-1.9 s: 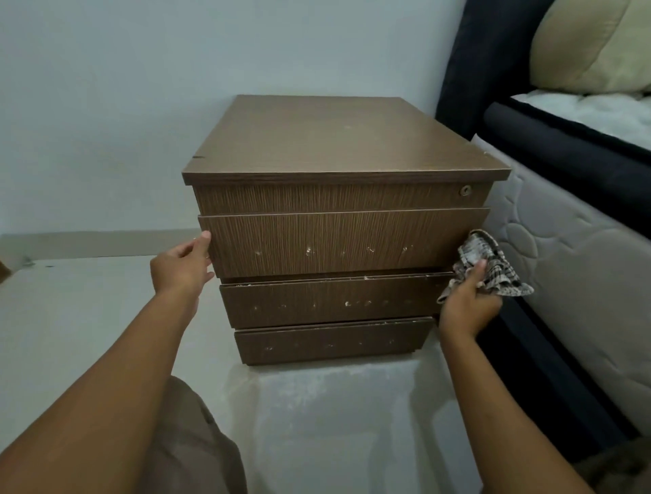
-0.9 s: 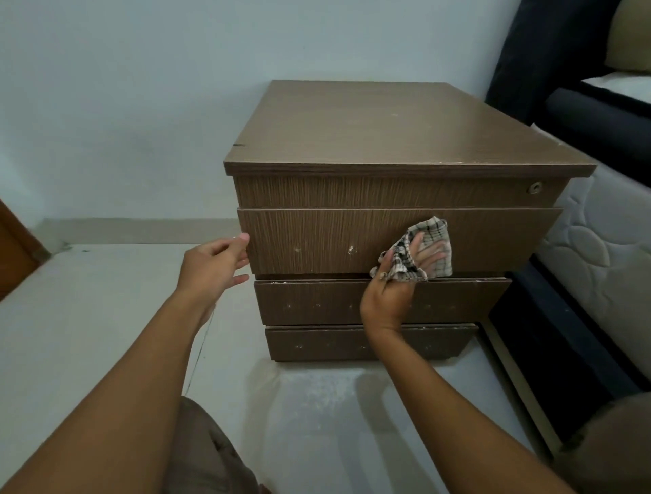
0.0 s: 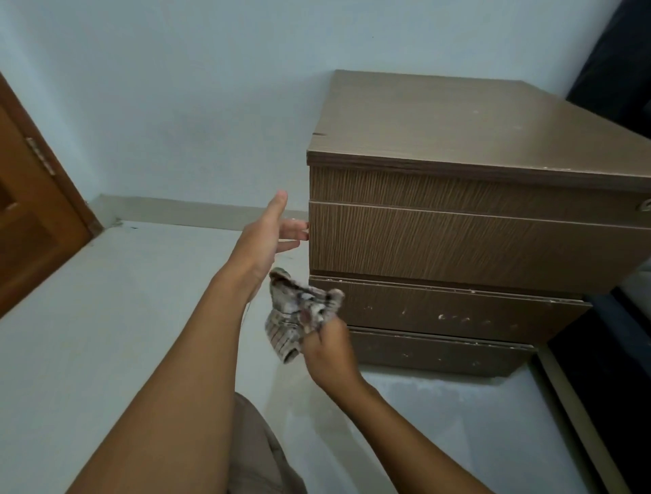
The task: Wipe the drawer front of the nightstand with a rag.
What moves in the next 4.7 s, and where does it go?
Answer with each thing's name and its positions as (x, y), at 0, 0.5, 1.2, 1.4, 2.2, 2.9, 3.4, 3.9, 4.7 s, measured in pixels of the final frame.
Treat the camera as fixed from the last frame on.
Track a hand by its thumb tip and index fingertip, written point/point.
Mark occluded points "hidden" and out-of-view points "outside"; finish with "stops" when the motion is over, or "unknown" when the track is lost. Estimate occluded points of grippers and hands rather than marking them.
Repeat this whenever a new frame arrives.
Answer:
checkered rag: (297, 312) (348, 240) (429, 332) (498, 319) (308, 265) (452, 353) outside (585, 315) (469, 309)
brown wooden drawer: (439, 311) (439, 311) (439, 311) (439, 311) (439, 311) (435, 315) (450, 325) (443, 327) (427, 328)
left hand: (281, 192)/(311, 231) (274, 199)/(314, 228) (310, 277)/(305, 270) (316, 272)/(318, 278) (290, 297)/(308, 303) (317, 272)/(313, 278) (315, 276)/(314, 287) (312, 282)/(312, 289) (301, 293)/(307, 294)
right hand: (307, 320)/(291, 307) (324, 271)/(310, 227) (438, 322)/(429, 323) (491, 318)/(477, 317) (292, 286)/(287, 284) (469, 341)/(463, 339) (647, 363)/(640, 354) (587, 333)/(568, 319) (447, 332)/(430, 299)

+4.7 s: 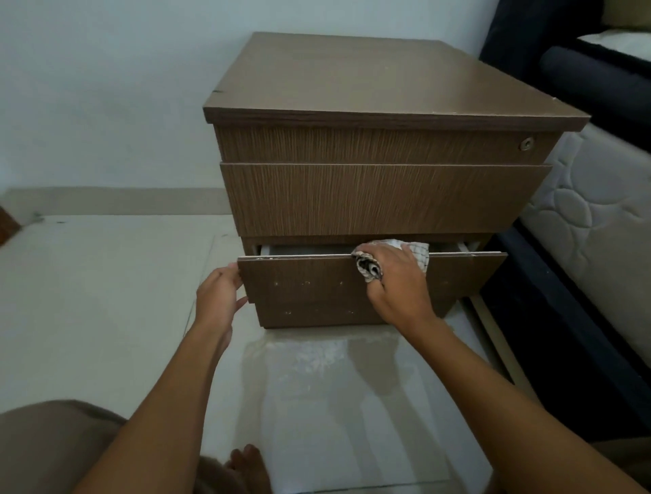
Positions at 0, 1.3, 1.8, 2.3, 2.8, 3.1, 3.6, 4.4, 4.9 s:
checkered rag: (392, 257) (277, 262) (324, 286) (428, 318) (515, 284) (482, 268) (425, 273) (307, 274) (247, 301)
brown wooden drawer: (358, 280) (373, 279) (376, 278) (367, 269) stops
left hand: (234, 261)/(242, 262) (209, 293)/(243, 279) (242, 261)/(244, 266) (247, 247)/(246, 252) (248, 245)/(246, 252) (248, 244)/(248, 251) (248, 244)/(249, 251) (249, 243)/(246, 251) (252, 242)/(243, 255)
right hand: (374, 280)/(358, 252) (264, 285)/(245, 252) (331, 271)/(328, 277) (428, 309)/(424, 318) (513, 280)/(492, 291) (473, 260)/(460, 268) (404, 267)/(411, 275) (281, 291)/(301, 263) (250, 326)/(235, 306)

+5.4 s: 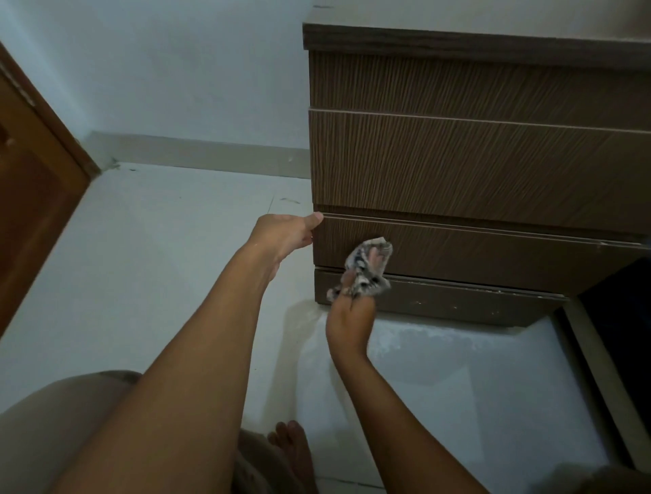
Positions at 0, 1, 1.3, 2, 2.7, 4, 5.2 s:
checkered rag: (366, 268) (315, 293) (399, 330) (556, 351) (566, 316) (539, 318) (328, 292)
brown wooden drawer: (435, 300) (435, 300) (435, 300) (446, 303) (438, 322) (428, 321) (427, 320)
left hand: (325, 213)/(313, 225) (312, 212)/(318, 227) (312, 259)/(318, 257) (316, 270)/(315, 275) (314, 290)/(312, 292) (312, 287)/(311, 289) (273, 285)/(304, 294)
right hand: (343, 276)/(347, 273) (326, 282)/(315, 285) (415, 319)/(398, 314) (572, 341)/(567, 342) (560, 347)/(564, 307) (522, 341)/(511, 305) (312, 311)/(305, 276)

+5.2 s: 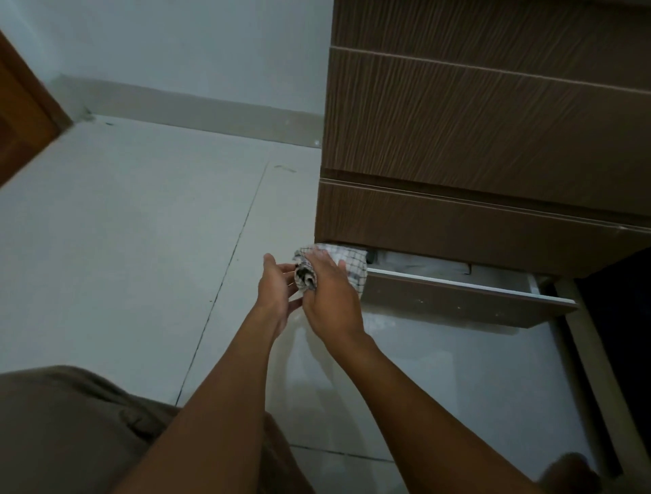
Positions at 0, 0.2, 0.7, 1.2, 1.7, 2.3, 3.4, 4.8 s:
checkered rag: (330, 267) (298, 248) (340, 267) (408, 299) (501, 341) (563, 331) (476, 296) (312, 287)
brown wooden drawer: (431, 299) (432, 298) (431, 298) (462, 298) (435, 287) (435, 276) (446, 278) (446, 278)
left hand: (270, 257)/(303, 268) (261, 257)/(300, 261) (262, 261)/(293, 268) (312, 265)/(312, 268) (318, 250)/(319, 255) (321, 244)/(319, 246) (317, 243)/(314, 246) (317, 239)/(312, 250)
right hand: (312, 286)/(306, 249) (307, 254)/(298, 254) (329, 279)/(319, 248) (428, 289)/(413, 287) (505, 336)/(503, 338) (566, 325)/(549, 332) (462, 293)/(474, 298) (299, 302)/(302, 283)

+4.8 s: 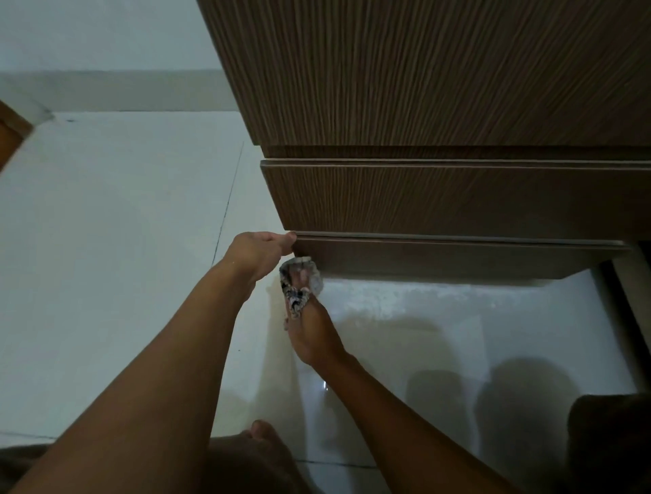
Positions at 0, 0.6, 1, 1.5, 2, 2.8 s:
checkered rag: (300, 283) (315, 280) (340, 312) (303, 278) (324, 242) hidden
left hand: (293, 231)/(291, 243) (288, 227)/(292, 242) (267, 220)/(286, 236) (264, 282)/(278, 296) (239, 182)/(303, 189) unknown
right hand: (286, 304)/(289, 279) (324, 263)/(321, 264) (347, 298)/(338, 300) (312, 263)/(288, 263) (335, 176)/(303, 182) unknown

